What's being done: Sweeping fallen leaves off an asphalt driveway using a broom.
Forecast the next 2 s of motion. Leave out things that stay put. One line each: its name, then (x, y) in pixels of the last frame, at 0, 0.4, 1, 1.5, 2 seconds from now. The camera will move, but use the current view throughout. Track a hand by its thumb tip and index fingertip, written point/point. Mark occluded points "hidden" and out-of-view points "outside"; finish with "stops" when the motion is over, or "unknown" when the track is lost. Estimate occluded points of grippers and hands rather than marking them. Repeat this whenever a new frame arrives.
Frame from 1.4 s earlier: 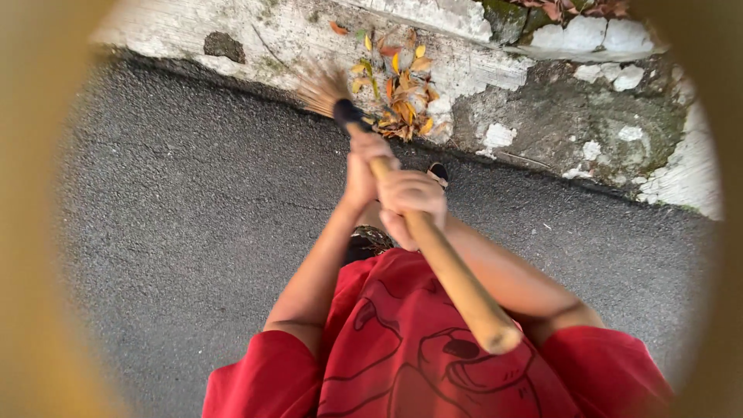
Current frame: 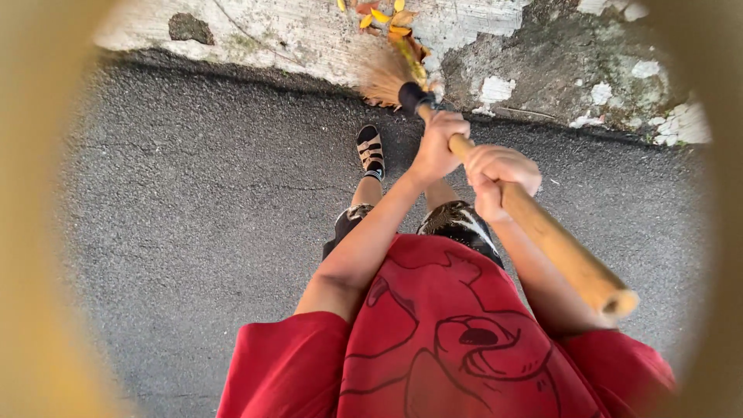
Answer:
broom with bamboo handle: (476, 163) (388, 171) (437, 176) (426, 167) (352, 178)
pile of yellow and brown leaves: (404, 49) (399, 70) (403, 58) stops
left hand: (473, 142)/(458, 143) (377, 124)/(374, 133) (443, 147)/(429, 148) (421, 141)/(411, 141) (361, 139)/(350, 142)
right hand: (477, 170)/(477, 183) (372, 179)/(383, 183) (421, 182)/(430, 196) (415, 163)/(421, 177) (328, 199)/(338, 207)

